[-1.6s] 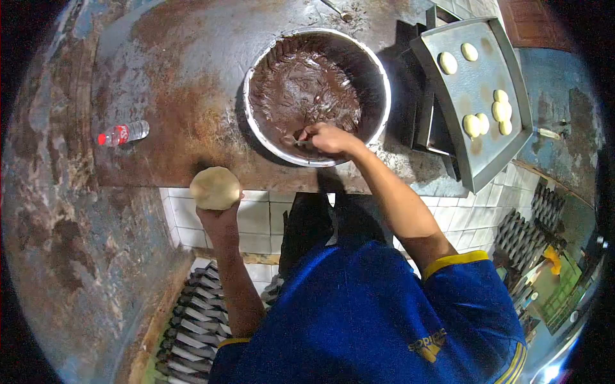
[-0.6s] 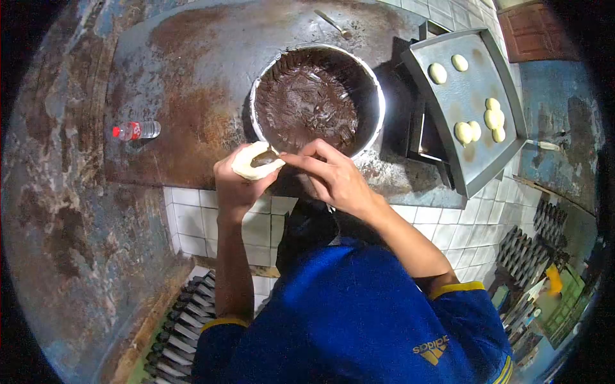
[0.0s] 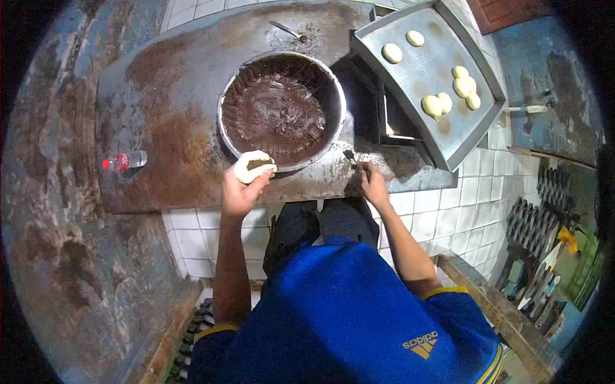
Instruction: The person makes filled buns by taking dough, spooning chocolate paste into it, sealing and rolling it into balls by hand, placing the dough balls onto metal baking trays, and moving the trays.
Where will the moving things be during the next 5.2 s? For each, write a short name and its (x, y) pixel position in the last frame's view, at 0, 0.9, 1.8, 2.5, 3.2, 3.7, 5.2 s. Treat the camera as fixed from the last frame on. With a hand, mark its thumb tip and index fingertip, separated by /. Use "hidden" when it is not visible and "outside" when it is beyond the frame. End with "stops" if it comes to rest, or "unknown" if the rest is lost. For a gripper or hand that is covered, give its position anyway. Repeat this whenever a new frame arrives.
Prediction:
metal spoon: (353, 160) hidden hidden hidden (425, 131) (425, 131) hidden
pale dough ball: (255, 166) (282, 158) (290, 170) (373, 122) (440, 93) (442, 79) (437, 29)
left hand: (267, 170)/(266, 159) (289, 163)/(291, 144) (280, 168)/(290, 149) (459, 138)/(449, 93) (483, 91)/(475, 61) (466, 86)/(453, 53) (457, 80)/(455, 95)
right hand: (362, 168)/(363, 164) (297, 197)/(295, 115) (290, 215)/(273, 163) (409, 132)/(416, 91) (502, 113)/(497, 95) (469, 75)/(462, 60) (457, 111)/(455, 101)

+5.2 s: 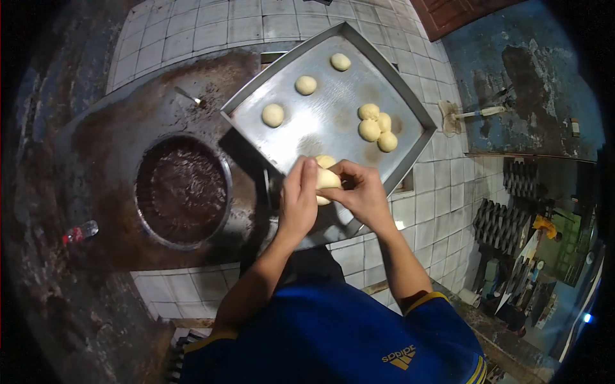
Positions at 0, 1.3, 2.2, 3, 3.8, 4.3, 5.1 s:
metal spoon: hidden (266, 218) (213, 210) (170, 254) (260, 233) hidden hidden
pale dough ball: (327, 182) (163, 244) (134, 266) (150, 258) (165, 256) (186, 267) (172, 267)
left hand: (310, 161)/(316, 174) (159, 258)/(151, 244) (139, 273)/(126, 262) (148, 269)/(136, 257) (158, 276)/(152, 264) (181, 298)/(180, 279) (149, 299)/(156, 280)
right hand: (322, 193)/(325, 176) (272, 227)/(270, 219) (210, 220)/(212, 211) (162, 260)/(159, 258) (257, 249)/(260, 244) (171, 305)/(164, 280) (157, 303)/(145, 292)

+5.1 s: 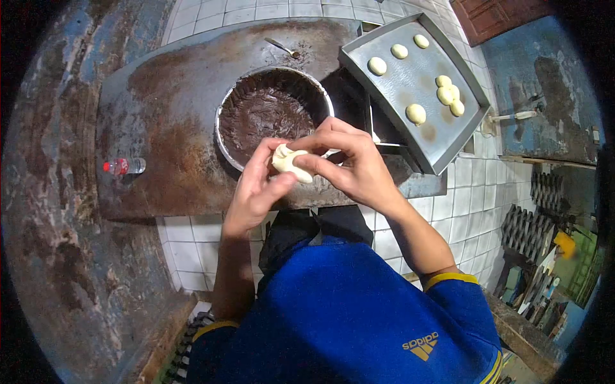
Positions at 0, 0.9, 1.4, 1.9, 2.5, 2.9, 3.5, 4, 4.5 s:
metal spoon: hidden hidden hidden hidden (357, 189) (357, 189) (357, 189) (348, 189) (339, 189)
pale dough ball: (291, 162) (363, 121) (432, 140) (425, 110) (403, 98) stops
pale dough ball: (415, 113) (415, 113) (415, 113) (415, 113) (415, 113) (413, 120) (382, 119) (311, 171) (240, 184)
left hand: (283, 170)/(294, 152) (435, 109)/(421, 83) (502, 117)/(475, 76) (446, 104)/(435, 77) (390, 131)/(362, 96) (400, 120)/(383, 103) (368, 88)/(384, 98) (331, 163)/(318, 136) (249, 192)/(238, 178)
right hand: (305, 167)/(293, 149) (400, 135)/(390, 111) (481, 118)/(466, 111) (450, 102)/(446, 88) (419, 77)/(402, 75) (424, 123)/(423, 115) (387, 98)/(385, 105) (307, 143)/(301, 136) (342, 196)/(343, 189)

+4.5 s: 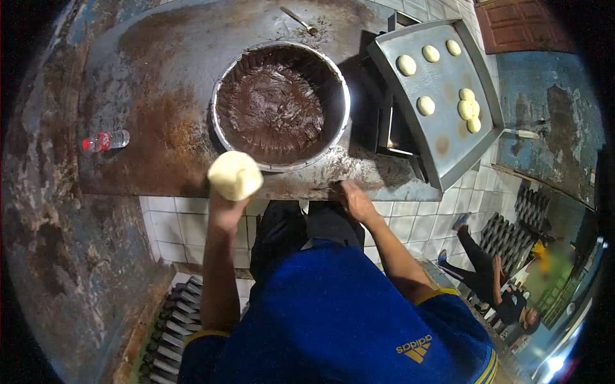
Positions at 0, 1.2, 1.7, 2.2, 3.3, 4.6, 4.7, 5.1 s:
metal spoon: (339, 186) (293, 135) (288, 139) (279, 146) (231, 183) hidden hidden hidden
pale dough ball: (235, 176) (206, 197) (202, 200) (203, 202) (226, 181) (281, 199) (276, 198) (283, 202)
left hand: (247, 189)/(235, 170) (226, 200)/(209, 188) (222, 198)/(207, 192) (224, 203)/(204, 196) (239, 188)/(221, 174) (288, 234)/(289, 196) (286, 221)/(286, 189) (280, 207)/(288, 176)
right hand: (343, 195)/(345, 187) (301, 141)/(299, 135) (298, 142)/(299, 137) (284, 150)/(278, 146) (277, 203)/(240, 185) (297, 210)/(295, 200) (295, 215)/(291, 200) (287, 247)/(269, 199)

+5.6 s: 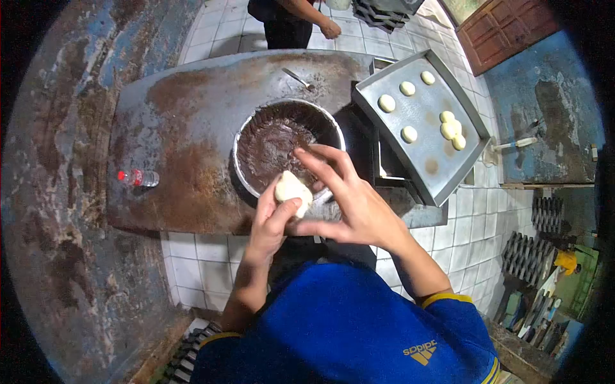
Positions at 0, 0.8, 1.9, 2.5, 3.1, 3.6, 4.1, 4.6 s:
pale dough ball: (293, 193) (411, 163) (436, 171) (430, 167) stops
pale dough ball: (458, 142) (458, 142) (458, 142) (458, 142) (458, 141) (462, 167) (389, 146) (300, 171)
left hand: (302, 197)/(302, 177) (473, 163)/(465, 132) (446, 179)/(446, 145) (415, 165)/(400, 145) (459, 159)/(455, 138) (470, 137)/(470, 145) (389, 114)/(407, 135) (234, 143)/(294, 147)
right hand: (307, 214)/(299, 164) (432, 162)/(433, 137) (451, 168)/(449, 156) (449, 147)/(443, 135) (471, 148)/(472, 142) (479, 172)/(473, 161) (410, 156)/(410, 140) (305, 151)/(304, 154)

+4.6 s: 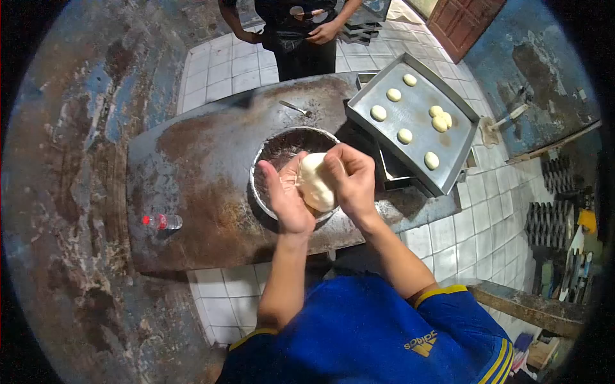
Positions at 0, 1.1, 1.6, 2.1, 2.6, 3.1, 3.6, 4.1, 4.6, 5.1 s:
metal spoon: hidden (368, 219) (298, 195) (293, 206) (261, 208) (267, 213) hidden hidden hidden hidden
pale dough ball: (317, 181) (271, 225) (236, 242) (234, 251) (243, 229) (253, 217) (278, 223) (288, 228) (279, 218) (260, 216)
left hand: (262, 163)/(310, 158) (281, 230)/(268, 215) (242, 239)/(230, 236) (241, 250)/(232, 244) (256, 227)/(244, 219) (264, 217)/(256, 207) (293, 229)/(292, 223) (300, 243)/(298, 217) (294, 230)/(290, 215) (265, 222)/(265, 212)
right hand: (319, 159)/(318, 164) (367, 223)/(372, 217) (305, 197)/(296, 190) (305, 205)/(297, 199) (279, 209)/(265, 205) (299, 233)/(277, 216) (329, 226)/(330, 201) (296, 227)/(293, 217) (286, 220)/(287, 209) (290, 245)/(270, 227)

